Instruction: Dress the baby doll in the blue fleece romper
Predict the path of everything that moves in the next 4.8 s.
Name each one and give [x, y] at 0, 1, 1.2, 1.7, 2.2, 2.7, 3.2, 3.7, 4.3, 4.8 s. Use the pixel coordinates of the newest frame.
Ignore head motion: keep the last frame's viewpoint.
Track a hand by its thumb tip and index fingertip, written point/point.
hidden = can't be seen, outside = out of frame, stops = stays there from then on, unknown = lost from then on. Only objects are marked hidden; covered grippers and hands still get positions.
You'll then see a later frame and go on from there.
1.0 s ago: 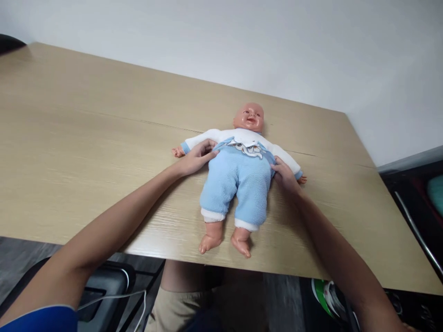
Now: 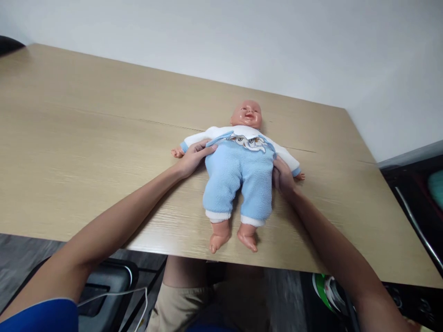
left hand: [219, 146]/[219, 150] [217, 138]/[219, 144] [215, 137]/[218, 143] [210, 137]/[207, 143] [217, 143]/[213, 149] [216, 140]/[211, 147] [215, 139]/[212, 145] [211, 136]/[211, 138] [210, 138]/[211, 140] [211, 145]/[212, 145]

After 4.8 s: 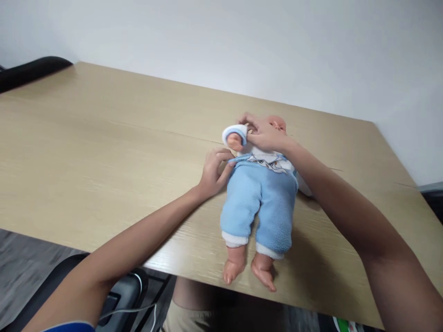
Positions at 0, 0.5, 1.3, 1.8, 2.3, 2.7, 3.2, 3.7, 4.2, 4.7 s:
left hand: [234, 162]/[234, 161] [224, 153]/[224, 153] [227, 151]/[224, 154] [232, 143]/[227, 147] [243, 143]/[238, 143] unknown
right hand: [239, 140]/[234, 132] [239, 147]/[238, 144] [254, 147]/[257, 151] [247, 154]/[254, 152] [255, 147]/[262, 148] [254, 143]/[263, 147] [258, 144]/[264, 147] [267, 147]/[270, 153] [296, 184]/[300, 174] [312, 189]/[321, 177]

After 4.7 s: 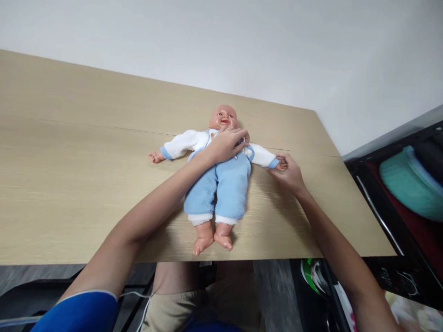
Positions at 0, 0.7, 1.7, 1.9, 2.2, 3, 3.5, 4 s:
left hand: [246, 145]/[246, 145] [251, 151]/[252, 148] [241, 138]/[238, 136] [236, 134]/[237, 130] [232, 135]/[236, 129] [237, 141]/[239, 131] [234, 138]/[237, 134] [239, 139]/[240, 134]
right hand: [266, 168]/[273, 157] [243, 150]/[244, 137] unknown

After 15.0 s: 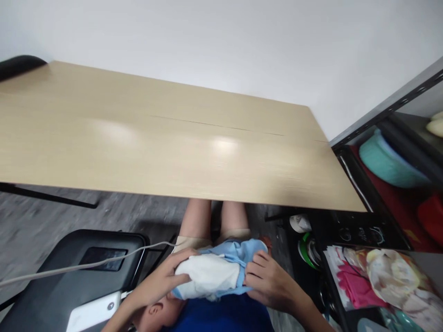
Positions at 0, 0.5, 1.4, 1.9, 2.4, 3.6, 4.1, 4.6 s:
baby doll in white outfit: [202, 280] [201, 280] [198, 288] [203, 293] [202, 288] stops
blue fleece romper: [234, 255] [234, 256] [233, 259] [238, 261] [244, 263] [242, 269] [271, 279] [340, 273]
left hand: [189, 282]/[201, 269] [190, 285]/[202, 264] [193, 256]/[181, 270] [196, 266]/[189, 266] [190, 270]/[179, 273] [190, 264]/[179, 267] stops

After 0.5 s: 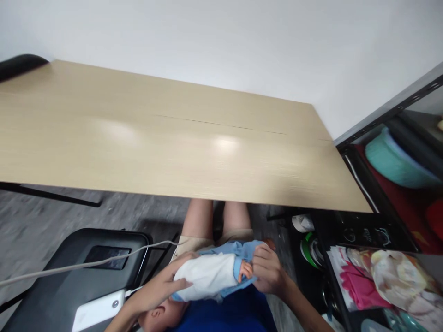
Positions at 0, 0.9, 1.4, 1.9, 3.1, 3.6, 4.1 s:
baby doll in white outfit: [204, 280] [202, 288] [207, 293] [205, 288] stops
blue fleece romper: [237, 257] [236, 259] [241, 261] [247, 263] [245, 269] [274, 279] [345, 274]
left hand: [193, 285]/[205, 264] [196, 256]/[184, 269] [199, 266]/[192, 266] [193, 270]/[183, 273] [194, 264]/[182, 267] stops

